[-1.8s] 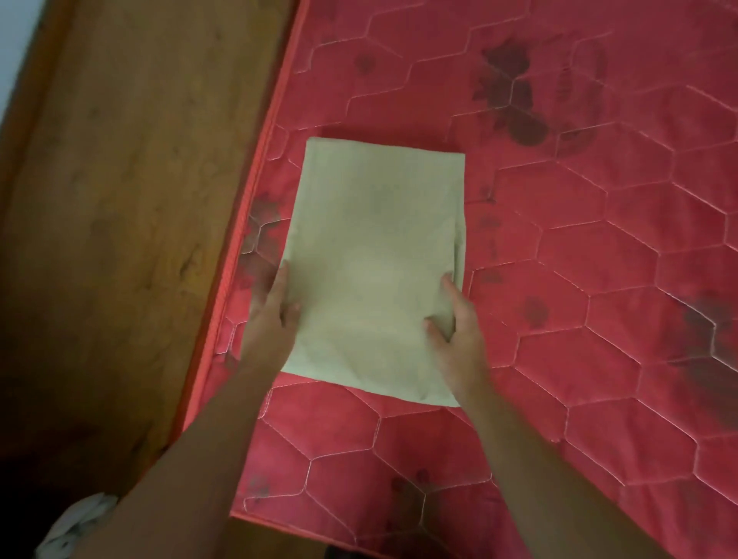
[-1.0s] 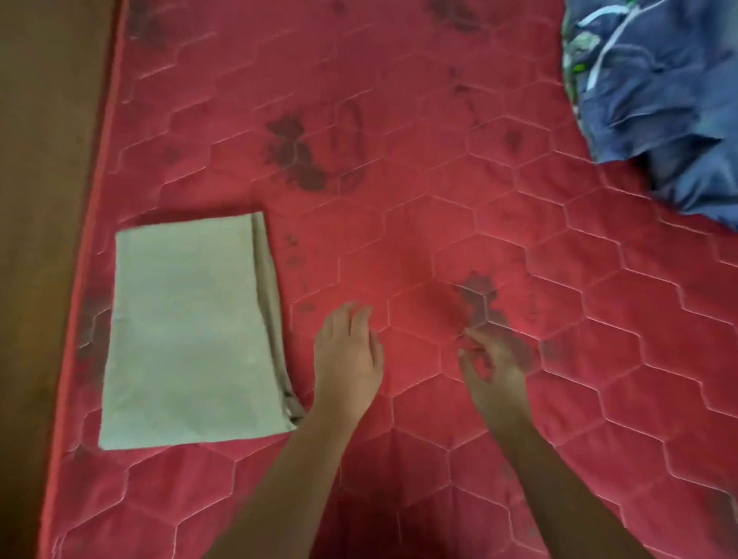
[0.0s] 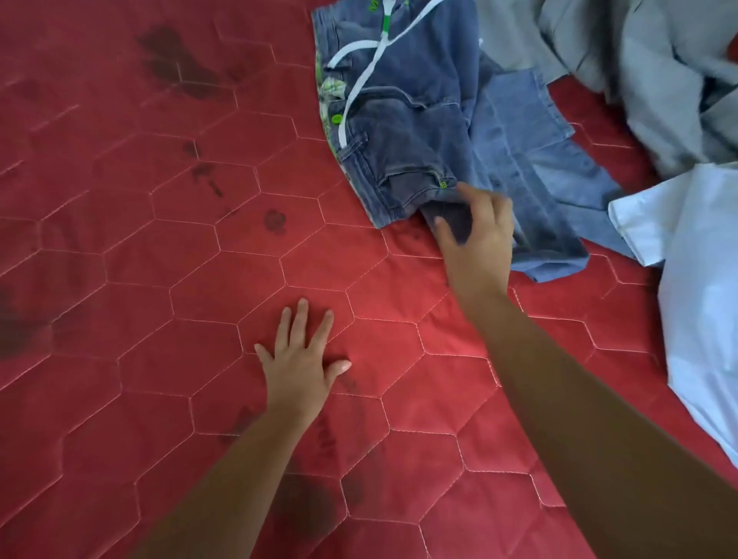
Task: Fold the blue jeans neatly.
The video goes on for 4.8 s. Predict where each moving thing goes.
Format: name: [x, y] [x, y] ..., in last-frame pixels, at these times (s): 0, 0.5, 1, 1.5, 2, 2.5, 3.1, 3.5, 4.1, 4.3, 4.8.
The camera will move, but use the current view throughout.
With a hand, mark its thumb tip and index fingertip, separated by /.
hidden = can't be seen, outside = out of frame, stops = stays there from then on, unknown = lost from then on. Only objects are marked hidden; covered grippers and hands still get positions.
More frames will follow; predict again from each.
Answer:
blue jeans with white drawstring: [455, 138] [446, 188] [386, 389] [351, 417] [291, 435] [289, 442] [297, 440] [278, 456] hidden hidden hidden
left hand: [351, 358]/[329, 308] [333, 352]/[321, 312] outside outside outside [39, 509]/[15, 506] [52, 509]/[32, 504] outside unknown
right hand: [441, 218]/[458, 186] [410, 307]/[406, 299] outside outside [220, 505]/[225, 464] [185, 344]/[193, 328] [210, 305]/[232, 263] [174, 377]/[184, 355] unknown

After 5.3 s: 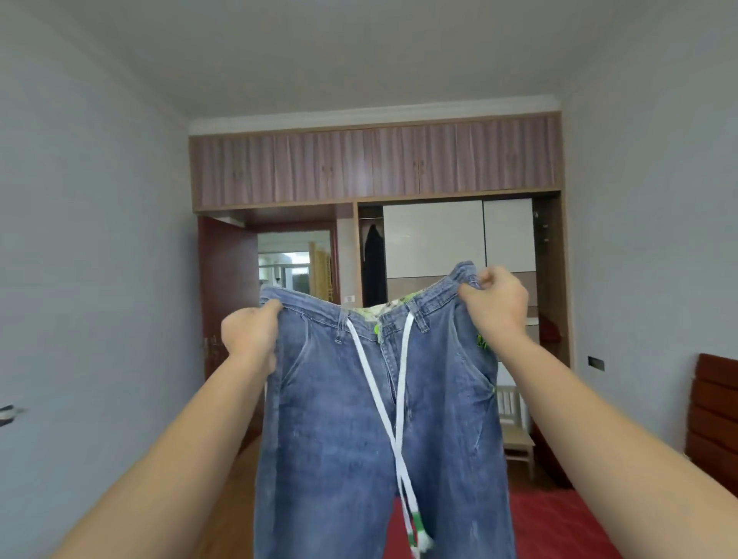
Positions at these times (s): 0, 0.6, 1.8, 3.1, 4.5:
blue jeans with white drawstring: [386, 432] [418, 419] [432, 440] outside outside
left hand: [282, 300]/[267, 317] [403, 309]/[393, 318] [380, 315]/[389, 302] [397, 419]/[391, 384] outside
right hand: [467, 285]/[472, 285] [402, 303]/[413, 302] [479, 373]/[482, 361] [665, 463]/[715, 453] outside

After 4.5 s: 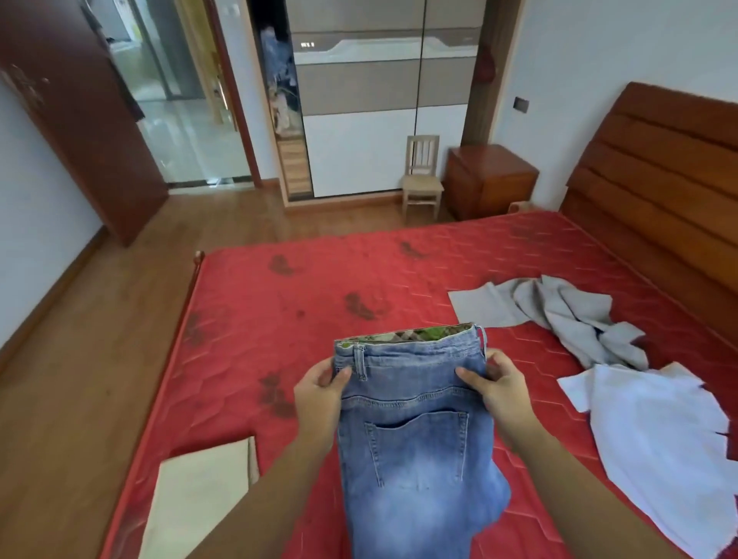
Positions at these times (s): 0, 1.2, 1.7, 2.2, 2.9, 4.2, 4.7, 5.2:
blue jeans with white drawstring: [415, 455] [371, 377] [368, 425] [375, 456] [380, 477] [388, 516] [387, 524] [392, 538]
left hand: [347, 369]/[343, 356] [318, 324]/[311, 319] [336, 418]/[323, 412] [336, 469]/[336, 473] [349, 511]/[350, 515] outside outside outside
right hand: [455, 374]/[465, 364] [380, 317]/[382, 307] [394, 397]/[398, 383] [405, 448]/[413, 438] [426, 514]/[427, 511] outside outside outside

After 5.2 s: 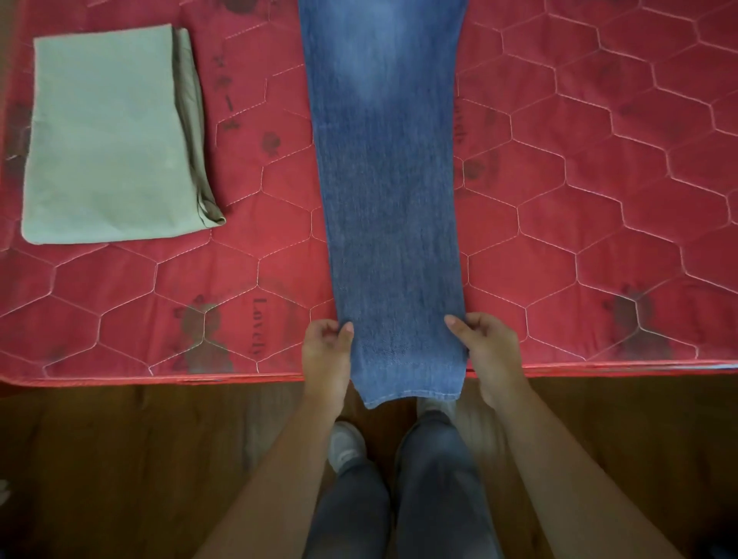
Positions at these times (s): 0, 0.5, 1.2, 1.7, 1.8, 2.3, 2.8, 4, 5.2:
blue jeans with white drawstring: [390, 167] [387, 179] [383, 192] [397, 340] [404, 364] [406, 274] [383, 171] [387, 191] [391, 188]
left hand: [349, 323]/[344, 329] [369, 410]/[367, 421] [341, 417]/[342, 445] outside outside [369, 533]/[362, 484] [338, 214]/[338, 220] [347, 254]/[339, 224] [343, 350]/[338, 322]
right hand: [447, 316]/[450, 321] [453, 393]/[449, 405] [452, 407]/[454, 421] outside outside [499, 526]/[507, 478] [430, 209]/[432, 206] [426, 238]/[432, 212] [444, 340]/[466, 307]

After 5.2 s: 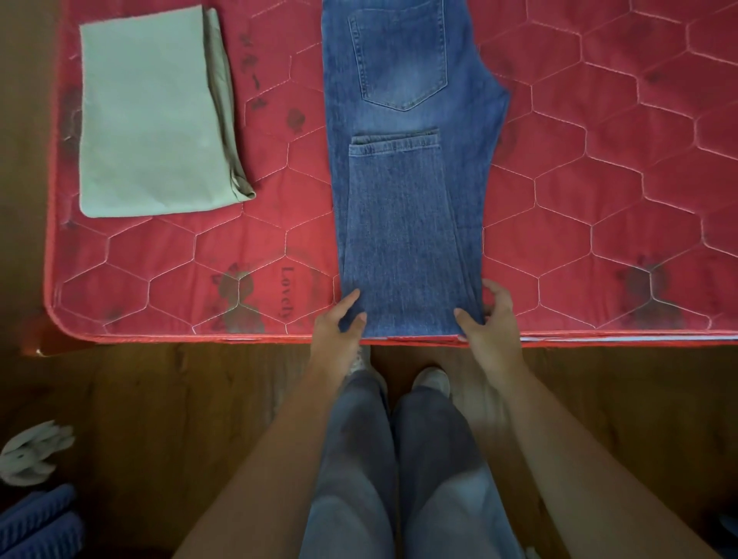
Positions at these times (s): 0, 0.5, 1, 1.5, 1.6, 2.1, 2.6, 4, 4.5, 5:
blue jeans with white drawstring: [409, 161] [408, 206] [390, 101] [400, 92] [405, 98] [404, 122] [404, 115] [398, 118] [403, 121] [386, 104]
left hand: [364, 314]/[359, 288] [340, 380]/[345, 358] [306, 209]/[307, 201] [326, 51]/[324, 26] [330, 45]/[335, 30] [330, 31]/[335, 36] [329, 23]/[317, 27] [375, 192]/[353, 162] [355, 145]/[329, 105] [337, 113]/[327, 75]
right hand: [457, 305]/[479, 275] [474, 388]/[479, 369] [446, 209]/[471, 174] [462, 46]/[471, 35] [457, 38]/[466, 29] [436, 17]/[445, 17] [434, 5]/outside [466, 167]/[470, 147] [446, 143]/[484, 85] [427, 124]/[437, 74]

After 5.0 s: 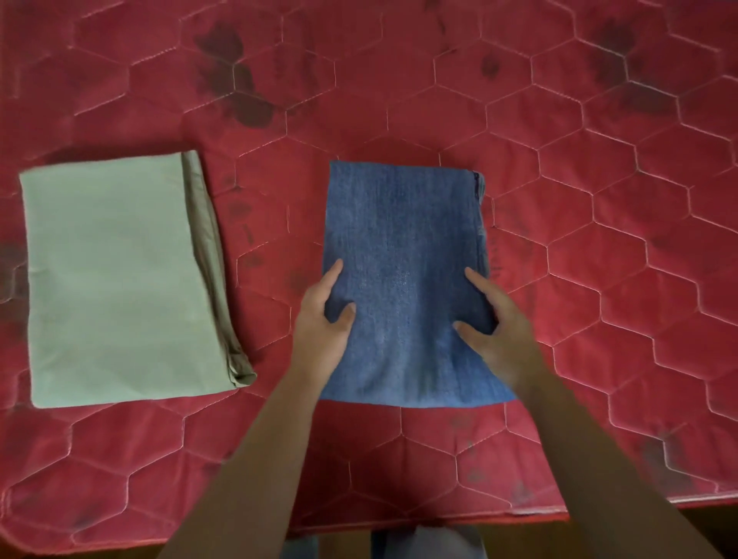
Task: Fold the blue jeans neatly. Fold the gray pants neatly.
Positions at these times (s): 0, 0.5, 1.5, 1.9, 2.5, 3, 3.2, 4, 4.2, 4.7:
blue jeans with white drawstring: [406, 288] [218, 263] [102, 283] [104, 292] [104, 292] [104, 292] [104, 292] [104, 292] hidden hidden
left hand: [354, 302]/[340, 259] [138, 282]/[114, 227] [58, 351]/[19, 305] [50, 360]/[17, 326] [284, 392]/[288, 355] unknown
right hand: [455, 324]/[464, 269] [269, 304]/[261, 240] [164, 354]/[159, 279] [189, 353]/[192, 296] [416, 411]/[421, 371] unknown

